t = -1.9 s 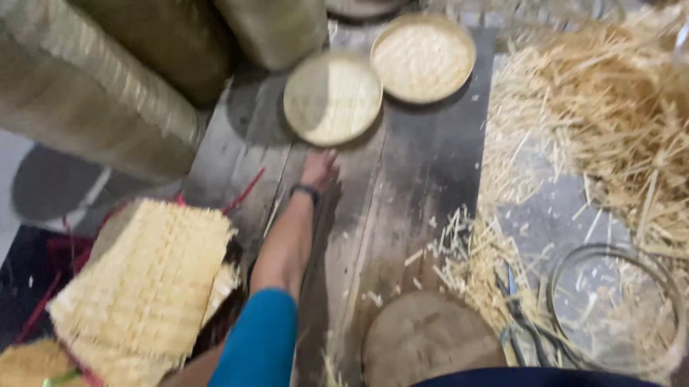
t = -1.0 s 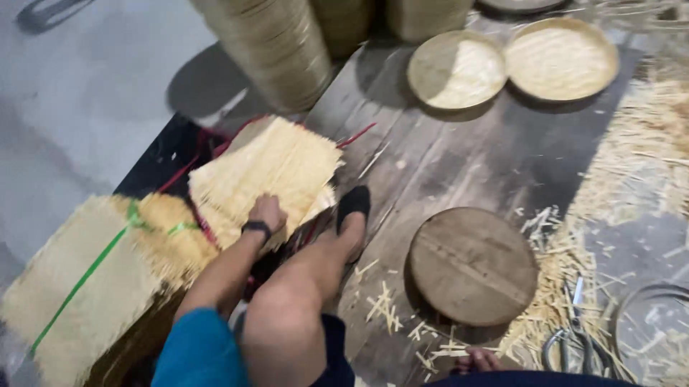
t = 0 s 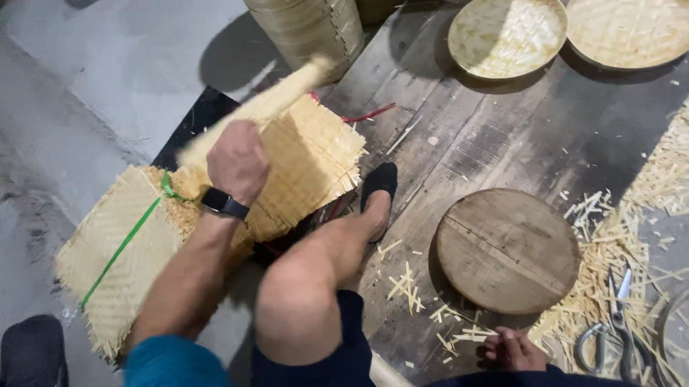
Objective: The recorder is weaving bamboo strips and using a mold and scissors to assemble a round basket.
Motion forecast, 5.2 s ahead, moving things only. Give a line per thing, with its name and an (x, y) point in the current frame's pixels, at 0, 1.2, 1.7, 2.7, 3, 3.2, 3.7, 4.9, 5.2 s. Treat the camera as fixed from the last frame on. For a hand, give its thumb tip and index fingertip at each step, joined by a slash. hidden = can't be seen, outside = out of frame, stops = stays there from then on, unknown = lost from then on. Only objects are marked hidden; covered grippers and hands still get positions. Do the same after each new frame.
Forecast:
woven bamboo mat: (258, 110) (509, 247) (541, 266) (499, 256) stops
thin bamboo hoop: outside outside outside outside outside outside (621, 305) (551, 315) (546, 314)
left hand: (254, 127)/(254, 134) (437, 218)/(424, 214) (504, 292)/(505, 290) (446, 216)/(436, 179) (487, 207)/(467, 172) (583, 233)/(570, 218) (517, 203)/(511, 227) (478, 212)/(468, 230) (476, 203)/(468, 220)
right hand: (508, 333)/(500, 331) (515, 275)/(538, 270) (493, 289)/(503, 266) (654, 386)/(664, 378) outside outside outside outside (627, 319)/(622, 294)

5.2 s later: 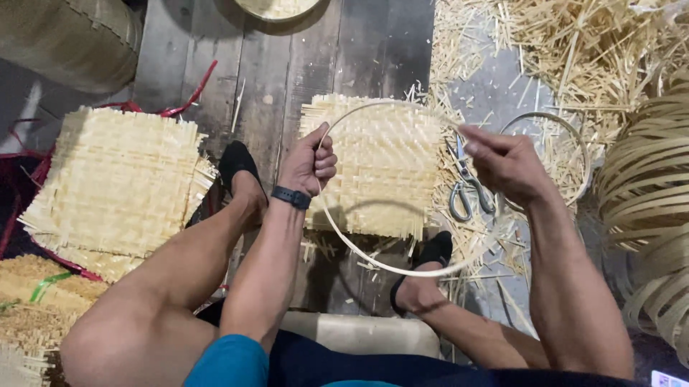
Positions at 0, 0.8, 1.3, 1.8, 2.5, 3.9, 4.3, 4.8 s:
woven bamboo mat: (372, 166) (372, 166) (372, 166) (372, 166) (399, 156) (378, 181) (372, 184) (378, 178)
thin bamboo hoop: (409, 187) (382, 161) (380, 165) (380, 167) (397, 155) (378, 183) (372, 184) (378, 179)
left hand: (324, 123)/(325, 142) (319, 168)/(314, 160) (320, 171)/(315, 162) (320, 175)/(316, 168) (385, 92)/(385, 94) (339, 134)/(328, 150) (301, 165)/(300, 171) (311, 161)/(327, 162)
right hand: (466, 156)/(458, 137) (442, 168)/(445, 148) (439, 163)/(444, 160) (441, 171)/(444, 171) (356, 208)/(360, 182) (430, 140)/(429, 160) (514, 184)/(526, 196) (444, 171)/(424, 176)

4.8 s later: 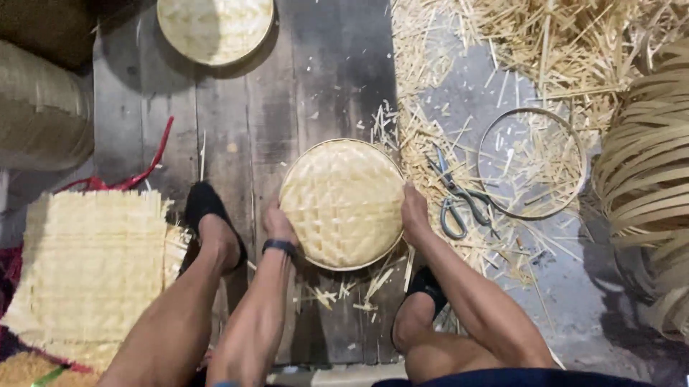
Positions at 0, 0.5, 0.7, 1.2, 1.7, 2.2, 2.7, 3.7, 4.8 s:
round wooden mold: hidden (362, 218) (361, 217) (338, 235) (341, 236) (346, 237) (343, 242) stops
woven bamboo mat: (342, 203) (366, 219) (352, 230) (352, 230) (342, 241) stops
thin bamboo hoop: (342, 204) (366, 219) (352, 230) (352, 230) (342, 241) stops
metal scissors: (454, 196) (454, 196) (457, 194) (447, 230) (419, 236) (429, 231) (424, 235) (402, 219) (423, 224)
left hand: (275, 196)/(292, 193) (281, 194)/(293, 192) (339, 196)/(303, 191) (376, 208)/(335, 188) (384, 233)/(348, 195) (380, 251)/(358, 205) (370, 268)/(371, 219) (385, 243)/(344, 222) (350, 290)/(361, 243)
right hand: (410, 182)/(393, 189) (441, 209)/(434, 207) (463, 220)/(481, 207) (446, 251)/(454, 244) (418, 240)/(433, 228) (430, 240)/(441, 234) (428, 245)/(441, 235) (406, 231)/(427, 221) (422, 232)/(434, 220)

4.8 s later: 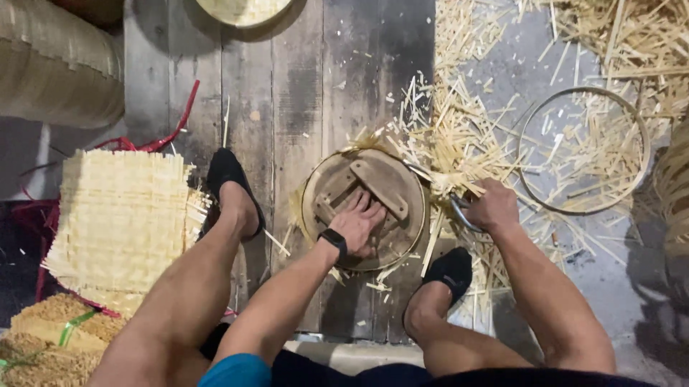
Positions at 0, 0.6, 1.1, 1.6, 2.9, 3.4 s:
metal scissors: (450, 193) (445, 192) (435, 195) (436, 189) (434, 189) (441, 187)
left hand: (368, 255)/(382, 209) (406, 204)/(356, 171) (397, 243)/(392, 187) (376, 258)/(404, 211) (374, 261)/(385, 211) (361, 263)/(384, 220)

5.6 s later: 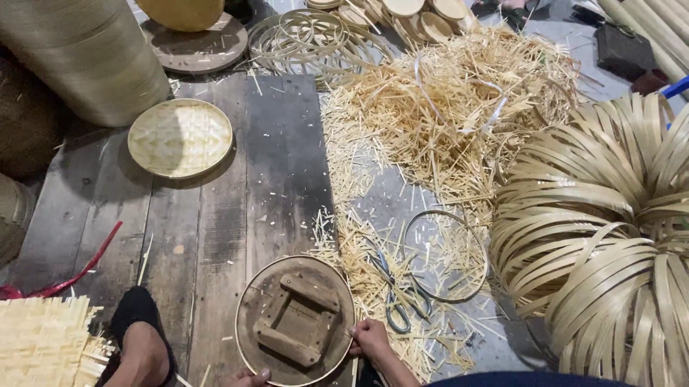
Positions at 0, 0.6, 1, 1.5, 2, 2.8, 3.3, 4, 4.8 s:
round wooden mold: (295, 319) (337, 283) (401, 298) (340, 296) (330, 296) (295, 287) stops
woven bamboo mat: hidden (308, 283) (295, 286) (298, 86) (298, 86) (298, 86) (298, 86) hidden hidden
thin bamboo hoop: (295, 320) (308, 283) (295, 286) (298, 86) (298, 86) (298, 86) (298, 86) hidden hidden
woven bamboo mat: (48, 342) (48, 342) (48, 342) (48, 342) outside outside outside (312, 290) (324, 285)
left hand: (263, 358)/(259, 351) (281, 304)/(266, 290) (279, 325)/(283, 322) (194, 298)/(182, 282) (96, 359)/(82, 357) (89, 373)/(51, 377) outside (258, 301)/(238, 300) (304, 316)/(304, 311)
right hand: (350, 327)/(354, 331) (342, 289)/(339, 292) (453, 325)/(438, 319) (387, 292)/(376, 282) (382, 310)/(362, 319) unknown

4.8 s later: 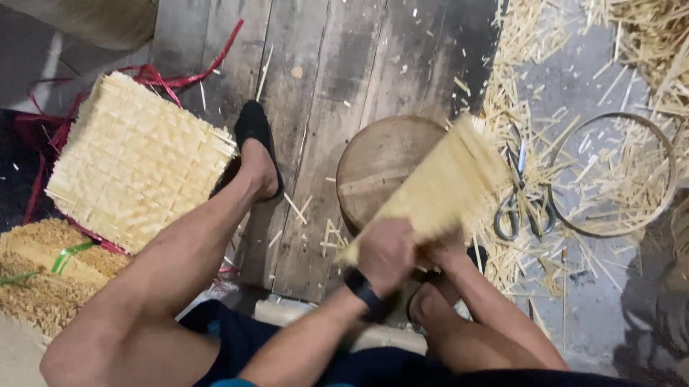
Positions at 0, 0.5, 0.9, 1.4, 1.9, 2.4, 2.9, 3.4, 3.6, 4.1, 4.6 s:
woven bamboo mat: (436, 193) (409, 166) (404, 161) (392, 195) stops
thin bamboo hoop: (611, 175) (611, 175) (633, 163) (617, 122) (455, 273) (454, 308) (471, 325) (475, 307) (470, 296) (454, 210) (449, 356)
left hand: (401, 228)/(403, 221) (344, 161)/(333, 154) (338, 152)/(310, 132) (430, 112)/(447, 109) (366, 177)/(359, 205) (422, 211)/(419, 236) (418, 197)/(408, 227) (396, 201)/(393, 228) (391, 199)/(388, 226) (326, 166)/(337, 191) (393, 203)/(406, 241)
right hand: (397, 211)/(407, 176) (520, 187)/(546, 175) (582, 207)/(586, 201) outside (581, 211)/(559, 242) (443, 234)/(476, 227) (433, 220)/(491, 241) (471, 203)/(513, 225) (482, 196)/(514, 220) (571, 189)/(564, 180) (418, 234)/(471, 234)

